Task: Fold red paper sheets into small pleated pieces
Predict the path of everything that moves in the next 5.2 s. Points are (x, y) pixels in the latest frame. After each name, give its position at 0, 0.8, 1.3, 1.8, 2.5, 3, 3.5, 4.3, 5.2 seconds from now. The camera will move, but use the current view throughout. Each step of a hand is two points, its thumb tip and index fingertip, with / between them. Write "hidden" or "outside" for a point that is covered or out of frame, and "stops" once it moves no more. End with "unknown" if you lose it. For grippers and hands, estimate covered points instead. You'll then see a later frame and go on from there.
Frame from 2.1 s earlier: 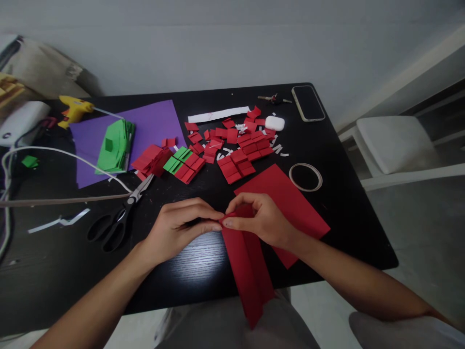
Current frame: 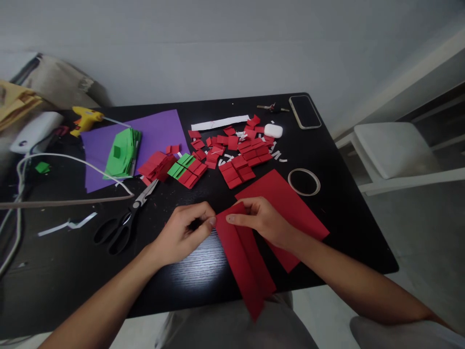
folded red paper strip: (245, 256) (244, 256) (231, 240) (209, 226) (213, 275) (218, 281) (218, 280) (213, 247) (210, 259)
left hand: (214, 219)/(209, 231) (215, 218)/(209, 226) (198, 209)/(192, 221) (170, 222)/(165, 235) (204, 309)/(209, 296) (205, 312)/(214, 303) (209, 308)/(217, 300) (208, 279)/(215, 264) (212, 284)/(215, 269)
right hand: (224, 220)/(226, 217) (218, 229)/(229, 229) (222, 241)/(239, 239) (241, 223)/(234, 213) (230, 304)/(221, 293) (237, 303)/(224, 302) (234, 300)/(224, 297) (227, 269)/(216, 262) (245, 275)/(242, 267)

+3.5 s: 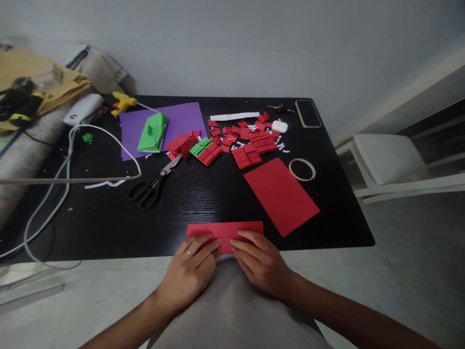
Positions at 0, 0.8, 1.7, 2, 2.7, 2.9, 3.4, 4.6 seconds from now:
folded red paper strip: (225, 238) (222, 214) (220, 221) (220, 237) stops
left hand: (218, 255)/(223, 252) (217, 236)/(223, 226) (220, 240)/(223, 229) (218, 253)/(222, 245) (217, 256)/(223, 250) (218, 256)/(224, 250) (218, 254)/(224, 249) (217, 257)/(220, 240)
right hand: (237, 253)/(229, 250) (233, 230)/(224, 226) (247, 236)/(246, 229) (238, 255)/(231, 249) (237, 255)/(229, 253) (238, 254)/(230, 253) (257, 251)/(253, 248) (240, 253)/(232, 250)

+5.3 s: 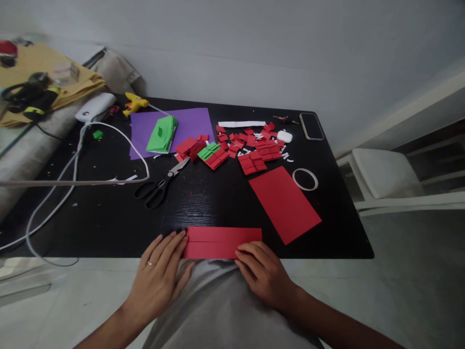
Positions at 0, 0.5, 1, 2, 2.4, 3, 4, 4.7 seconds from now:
folded red paper strip: (222, 243) (225, 242) (224, 236) (227, 212) (239, 197) (229, 198) (227, 205) (216, 205)
left hand: (193, 258)/(194, 237) (196, 258)/(205, 245) (192, 258)/(199, 247) (198, 201)/(195, 199) (228, 164)/(220, 156) (225, 165)/(232, 174) (238, 183)/(234, 184) (236, 178)/(235, 186)
right hand: (240, 257)/(235, 255) (241, 258)/(235, 254) (199, 281)/(197, 250) (252, 204)/(249, 197) (236, 179)/(235, 181) (235, 175)/(239, 177) (241, 174)/(239, 179) (238, 181)/(240, 180)

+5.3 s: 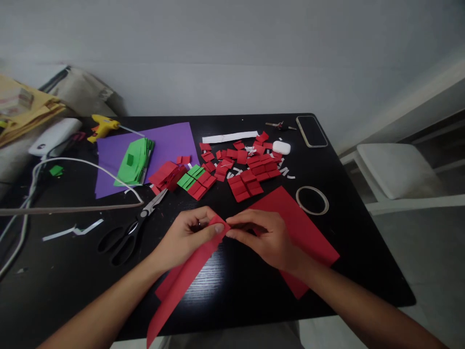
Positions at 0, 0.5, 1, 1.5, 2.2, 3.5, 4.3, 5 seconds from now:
folded red paper strip: (189, 270) (189, 271) (189, 274) (188, 274) (186, 274) (204, 261) (222, 222) (236, 256)
left hand: (226, 225)/(222, 233) (227, 232)/(223, 240) (227, 233)/(220, 241) (228, 235)/(222, 242) (225, 229)/(219, 235) (227, 222)/(223, 231) (216, 229)/(211, 236) (225, 233)/(216, 231)
right hand: (227, 235)/(226, 224) (229, 240)/(226, 233) (230, 240)/(226, 235) (231, 241)/(226, 238) (225, 240)/(226, 233) (235, 220)/(238, 225) (251, 196)/(253, 203) (228, 226)/(226, 222)

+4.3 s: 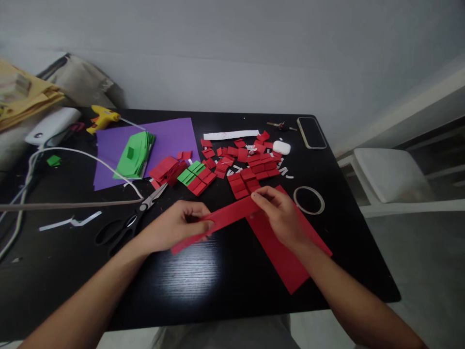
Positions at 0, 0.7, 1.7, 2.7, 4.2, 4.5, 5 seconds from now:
folded red paper strip: (222, 217) (234, 250) (250, 268) (253, 273) (255, 269) (253, 270) (251, 267)
left hand: (216, 224)/(210, 231) (224, 228)/(215, 226) (234, 230)/(227, 237) (226, 232)/(231, 221) (225, 230)/(229, 222) (225, 225)/(221, 235) (224, 223)/(218, 233)
right hand: (251, 194)/(252, 201) (227, 221)/(226, 218) (229, 220)/(232, 225) (228, 225)/(230, 227) (227, 227)/(229, 228) (226, 227)/(228, 229) (230, 220)/(229, 225)

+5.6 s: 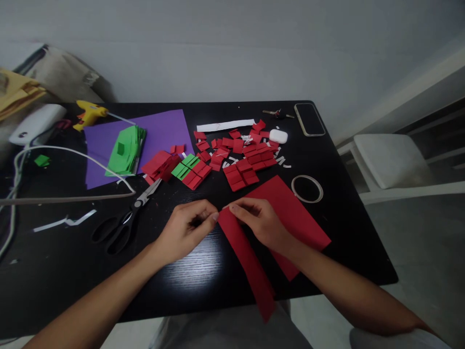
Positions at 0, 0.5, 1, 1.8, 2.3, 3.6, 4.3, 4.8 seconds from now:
folded red paper strip: (246, 258) (246, 248) (246, 241) (237, 239) (227, 234) (224, 235) (223, 232) (221, 228)
left hand: (218, 215)/(214, 225) (214, 208)/(212, 219) (212, 206)/(209, 217) (215, 208)/(209, 216) (210, 216)/(207, 222) (211, 228)/(213, 233) (216, 225)/(220, 231) (214, 222)/(214, 229)
right hand: (228, 207)/(224, 214) (226, 208)/(222, 218) (225, 212)/(221, 219) (220, 225)/(220, 235) (220, 231)/(222, 239) (224, 234)/(225, 241) (222, 230)/(224, 236) (224, 226)/(222, 227)

